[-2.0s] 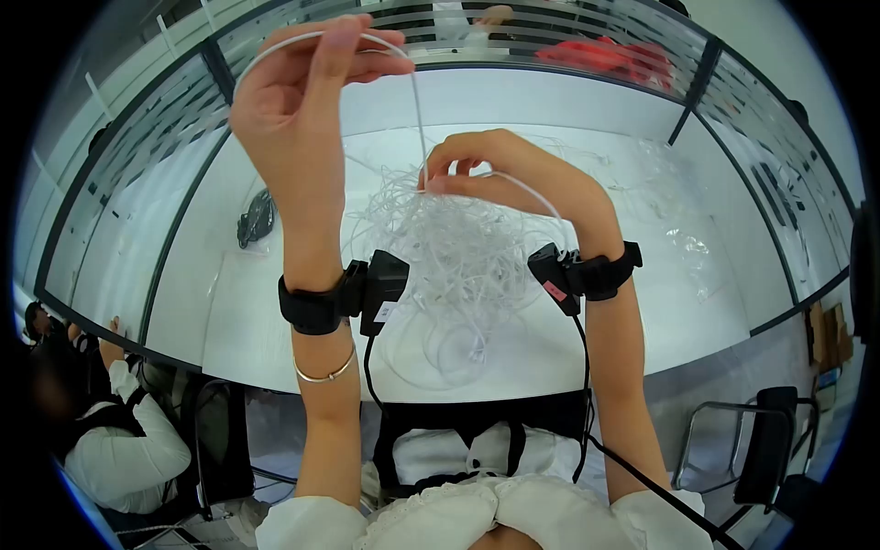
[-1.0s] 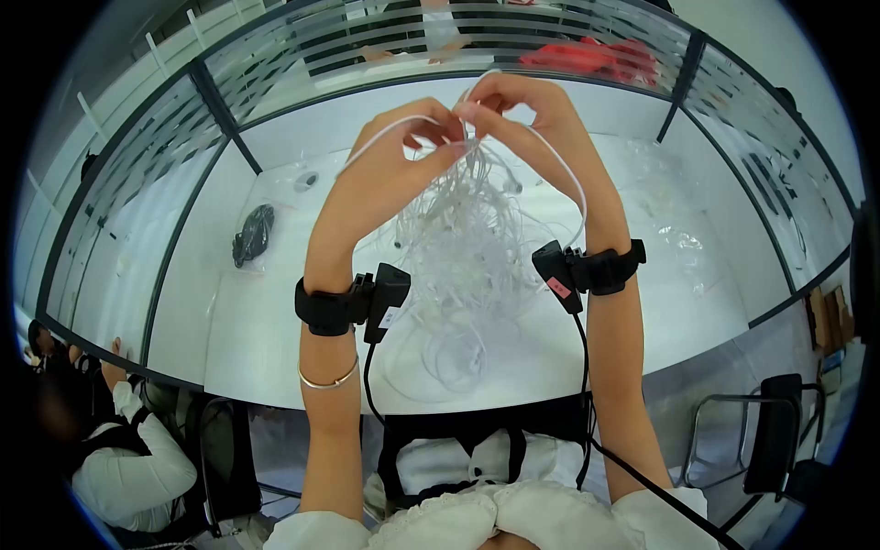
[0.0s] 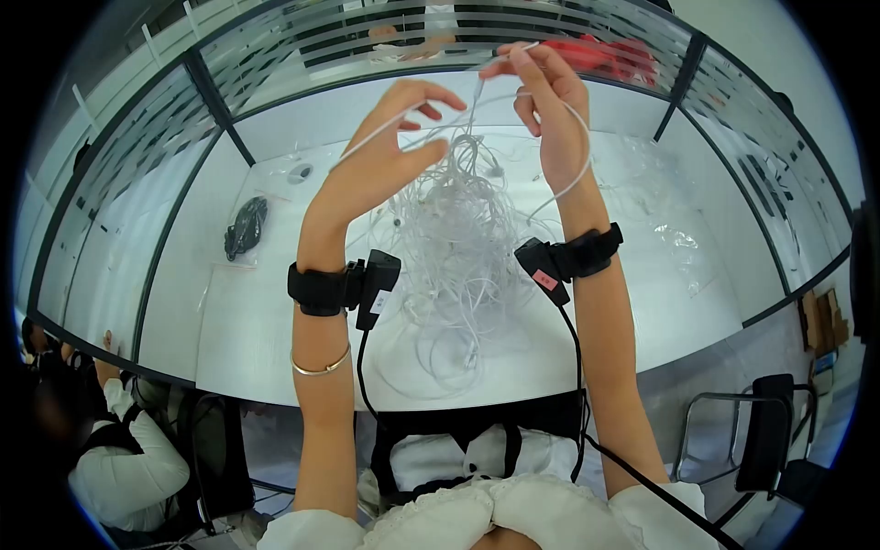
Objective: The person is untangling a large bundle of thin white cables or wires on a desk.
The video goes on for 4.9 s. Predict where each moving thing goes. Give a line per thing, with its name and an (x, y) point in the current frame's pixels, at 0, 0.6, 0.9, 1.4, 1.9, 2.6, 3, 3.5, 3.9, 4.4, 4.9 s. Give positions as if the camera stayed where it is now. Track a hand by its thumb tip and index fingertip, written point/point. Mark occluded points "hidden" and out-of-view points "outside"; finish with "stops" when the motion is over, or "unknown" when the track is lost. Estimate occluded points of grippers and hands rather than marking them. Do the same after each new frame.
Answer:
tangled bundle of white cables: (457, 241) (448, 237) (445, 242) (451, 242) (470, 232) (457, 253) (454, 262) (441, 227) (454, 265) (444, 263) (434, 251)
left hand: (447, 145)/(453, 111) (416, 80)/(407, 79) (395, 90)/(388, 90) (424, 100)/(413, 71) (441, 144)/(440, 118) (440, 172)/(432, 162) (433, 173)/(428, 164) (424, 131)/(424, 116) (431, 197)/(436, 188) (417, 170)/(415, 169) (321, 107)/(317, 109)
right hand: (516, 57)/(497, 59) (470, 106)/(462, 83) (501, 99)/(485, 123) (449, 125)/(436, 139) (505, 91)/(486, 105) (473, 179)/(477, 185) (462, 189)/(462, 181) (474, 110)/(483, 109) (479, 187)/(466, 185) (461, 185)/(462, 176) (467, 159)/(477, 165)

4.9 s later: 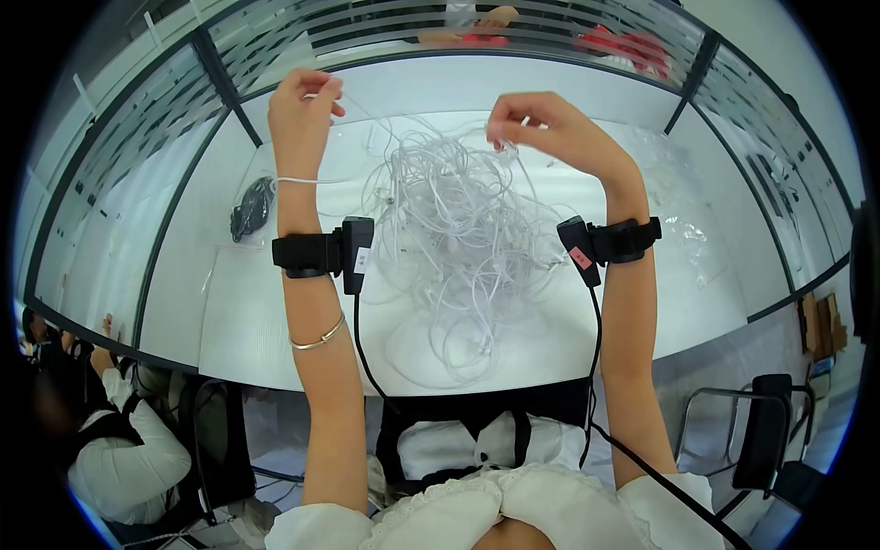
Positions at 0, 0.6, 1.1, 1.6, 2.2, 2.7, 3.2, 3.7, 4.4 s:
tangled bundle of white cables: (454, 231) (464, 228) (464, 228) (472, 224) (458, 229) (492, 216) (533, 229) (550, 231) (517, 238)
left hand: (338, 81)/(333, 83) (458, 119)/(458, 138) (428, 94)/(438, 112) (455, 99)/(458, 114) (362, 50)/(373, 54) (458, 158)/(474, 123) (587, 261)/(611, 212) (479, 305)/(519, 269) (486, 215)/(480, 161)
right hand: (493, 137)/(501, 144) (475, 114)/(473, 121) (471, 141)/(458, 128) (498, 79)/(473, 74) (449, 139)/(446, 139) (572, 90)/(567, 91) (597, 174)/(588, 169) (553, 168)/(559, 156) (544, 164)/(550, 170)

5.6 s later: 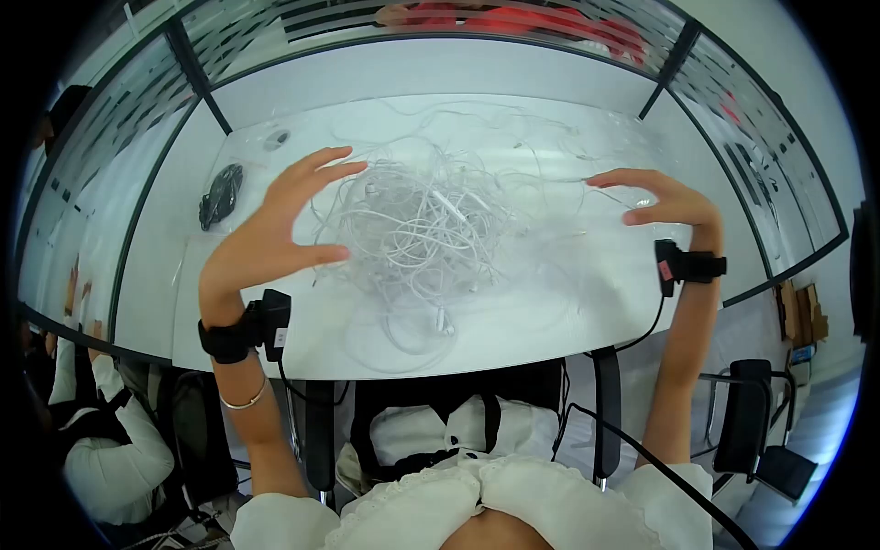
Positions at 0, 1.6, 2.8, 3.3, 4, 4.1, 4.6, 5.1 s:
tangled bundle of white cables: (424, 234) (462, 292) (509, 249) (507, 253) (500, 240) (498, 248) (492, 279) (483, 247)
right hand: (623, 221)/(598, 185) (530, 15)/(503, 50) (685, 82)/(657, 106) (664, 120)/(641, 138) (670, 136)/(633, 176) (659, 135)/(621, 181) (487, 180)/(496, 220) (508, 198)/(498, 170)

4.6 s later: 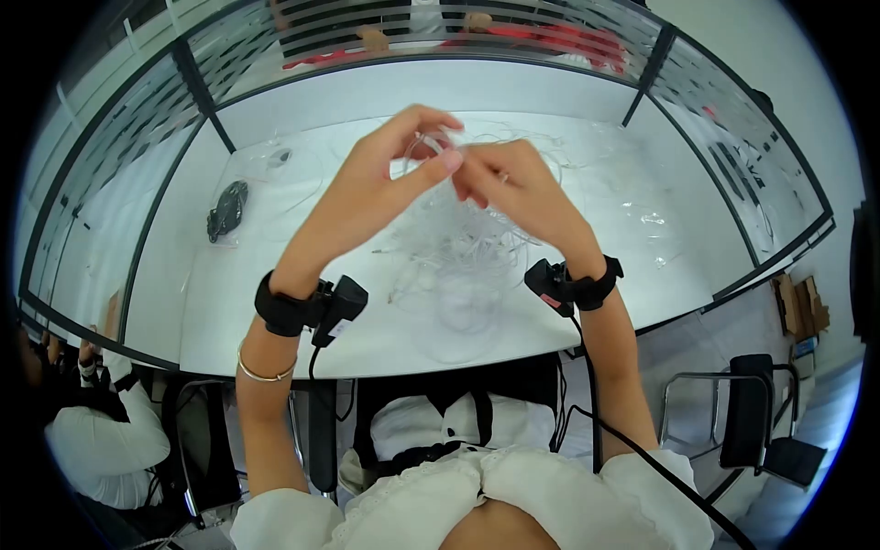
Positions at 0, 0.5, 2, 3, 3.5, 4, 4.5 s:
tangled bundle of white cables: (465, 236) (463, 224) (465, 217) (463, 217) stops
left hand: (452, 163)/(460, 135) (391, 196)/(377, 210) (381, 197)/(375, 201) (393, 207)/(387, 212) (393, 206)/(387, 213) (384, 200)/(377, 208) (370, 194)/(364, 206)
right hand: (457, 160)/(469, 196) (482, 185)/(472, 162) (513, 150)/(511, 140) (497, 170)/(503, 165) (484, 176)/(489, 160) (500, 151)/(503, 149) (496, 158)/(499, 150)

